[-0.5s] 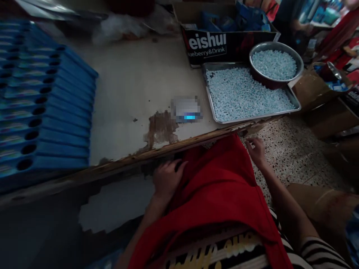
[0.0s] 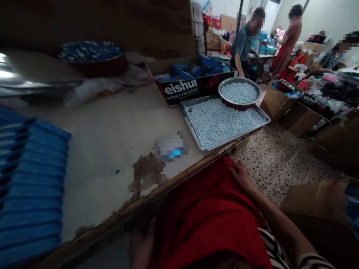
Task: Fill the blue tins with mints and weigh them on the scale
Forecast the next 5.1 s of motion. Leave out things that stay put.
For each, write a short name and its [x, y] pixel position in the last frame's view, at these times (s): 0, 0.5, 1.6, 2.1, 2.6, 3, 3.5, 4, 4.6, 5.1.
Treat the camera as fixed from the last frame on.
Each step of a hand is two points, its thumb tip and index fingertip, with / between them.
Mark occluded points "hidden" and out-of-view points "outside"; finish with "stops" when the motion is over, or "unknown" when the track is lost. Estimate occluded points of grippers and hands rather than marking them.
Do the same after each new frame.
round steel bowl of mints: [240, 93] [240, 93] [149, 111] [103, 100] [108, 103] stops
blue mint tin: hidden hidden hidden hidden hidden [190, 49] [188, 62] [176, 45] [196, 99] [193, 104]
blue mint tin: hidden hidden hidden hidden hidden [201, 55] [203, 56] [192, 36] [198, 90] [196, 101]
right hand: [231, 166]/[229, 168] [263, 95]/[263, 96] [184, 86]/[193, 100] [123, 100]/[131, 101] [195, 50]/[196, 60] [213, 50]/[215, 51] [206, 67]/[204, 61] [194, 50]/[195, 50] [199, 98]/[208, 98] [211, 98]/[212, 101]

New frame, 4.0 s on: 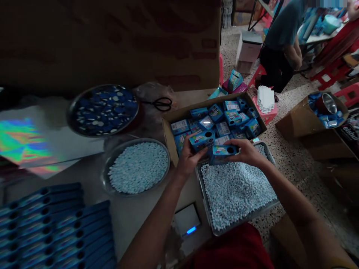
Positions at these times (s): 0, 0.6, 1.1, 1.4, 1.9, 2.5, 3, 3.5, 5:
blue mint tin: [202, 140] [217, 194] [213, 183] [208, 182] [228, 183] [229, 183] [229, 183] [226, 181] [232, 175]
blue mint tin: [224, 153] [221, 203] [217, 192] [212, 190] [229, 190] [233, 191] [232, 189] [229, 188] [236, 182]
left hand: [208, 147]/[199, 137] [224, 213]/[214, 191] [219, 195]/[210, 181] [216, 193]/[206, 181] [230, 193]/[229, 178] [232, 196]/[229, 181] [230, 193]/[231, 179] [226, 191]/[226, 178] [234, 184]/[231, 171]
right hand: [223, 161]/[224, 147] [220, 210]/[229, 197] [233, 174]/[233, 170] [226, 171]/[226, 169] [264, 182]/[261, 176] [257, 171]/[249, 173] [255, 172]/[244, 175] [257, 173]/[247, 171] [260, 171]/[254, 176]

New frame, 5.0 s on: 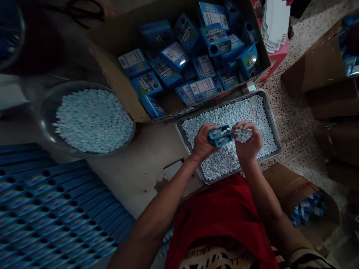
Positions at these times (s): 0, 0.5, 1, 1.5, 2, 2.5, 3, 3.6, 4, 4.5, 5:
blue mint tin: [219, 132] [215, 132] [207, 138] [206, 141] [213, 142] [215, 136] [201, 141] [208, 143] [202, 142] [186, 144] [124, 161]
blue mint tin: [222, 140] [218, 139] [211, 148] [210, 149] [216, 150] [220, 143] [209, 148] [214, 149] [209, 148] [197, 149] [136, 162]
left hand: [222, 141]/[217, 127] [221, 146]/[217, 129] [213, 153]/[207, 134] [214, 153]/[206, 137] [217, 152]/[214, 137] [225, 147]/[216, 132] [215, 154]/[203, 135] [214, 152]/[207, 139] [216, 155]/[204, 138] [204, 157]/[190, 138] [145, 164]/[125, 161]
right hand: [253, 125]/[244, 132] [248, 122]/[229, 129] [223, 147]/[227, 134] [240, 126]/[234, 132] [241, 121]/[229, 130] [251, 123]/[247, 131] [246, 132]/[249, 134] [219, 138]/[216, 139] [246, 140]/[237, 140] [235, 147]/[236, 145] [239, 140]/[249, 128]

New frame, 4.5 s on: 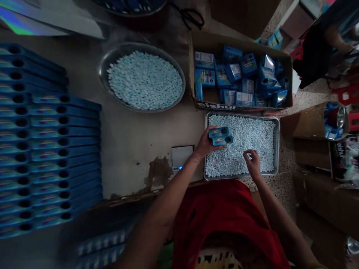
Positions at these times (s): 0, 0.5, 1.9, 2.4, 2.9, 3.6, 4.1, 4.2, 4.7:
blue mint tin: [219, 132] [153, 125] hidden [151, 130] stops
blue mint tin: [222, 140] [159, 131] hidden [155, 137] stops
blue mint tin: hidden hidden [216, 61] [214, 93] [229, 115] [230, 152] [233, 157] [226, 152] [233, 148]
blue mint tin: hidden hidden hidden [253, 108] [245, 128] [240, 160] [244, 160] [234, 152] [231, 156]
left hand: [226, 149]/[220, 130] [167, 136]/[149, 125] [220, 56]/[217, 48] [217, 87]/[215, 82] [237, 116]/[234, 112] [232, 145]/[236, 139] [232, 149]/[231, 153] [236, 154]/[228, 148] [235, 160]/[226, 145]
right hand: [245, 154]/[246, 154] [248, 150]/[257, 145] unknown

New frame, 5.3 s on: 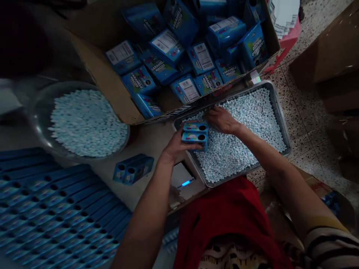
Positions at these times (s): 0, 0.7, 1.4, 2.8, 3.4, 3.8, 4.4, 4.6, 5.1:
blue mint tin: [195, 129] [227, 138] [228, 142] [222, 137] [217, 139] [221, 137] [197, 135] [200, 137] [209, 145]
blue mint tin: [195, 138] [226, 150] [229, 151] [224, 147] [219, 148] [222, 145] [201, 144] [204, 145] [211, 154]
left hand: [201, 149]/[196, 126] [235, 159]/[226, 134] [234, 152]/[226, 136] [228, 154]/[220, 132] [226, 150]/[216, 133] [226, 150]/[217, 131] [209, 148]/[193, 133] [210, 148]/[195, 136] [218, 158]/[205, 141]
right hand: [207, 122]/[203, 121] [248, 121]/[239, 127] [276, 123]/[253, 128] [250, 129]/[245, 131] [256, 123]/[241, 130] [261, 129]/[243, 130] [221, 129]/[225, 127] [228, 129]/[224, 136] [229, 129]/[218, 137]

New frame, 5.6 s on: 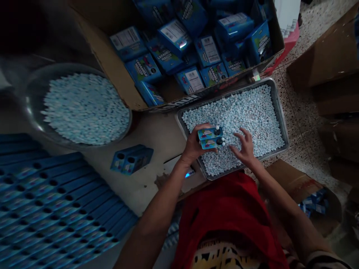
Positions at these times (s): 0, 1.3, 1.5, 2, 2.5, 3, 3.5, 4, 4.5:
blue mint tin: [210, 134] [209, 138] [207, 137] [202, 143] [175, 147] [147, 151] hidden hidden hidden
blue mint tin: [212, 143] [211, 147] [208, 147] [207, 154] [183, 155] [159, 156] hidden hidden hidden
blue mint tin: hidden hidden hidden hidden hidden hidden [92, 61] [125, 51] [48, 135]
blue mint tin: hidden hidden hidden hidden hidden hidden [118, 17] [147, 21] [82, 23]
left hand: [216, 148]/[207, 127] [219, 153]/[208, 134] [217, 155]/[207, 134] [213, 162]/[201, 140] unknown
right hand: [230, 144]/[231, 133] [239, 107]/[231, 120] [247, 107]/[240, 120] [243, 136]/[246, 128] [179, 172]/[159, 169] [164, 149]/[148, 145] [248, 143]/[249, 142] [155, 32]/[174, 15] [157, 38]/[176, 19]

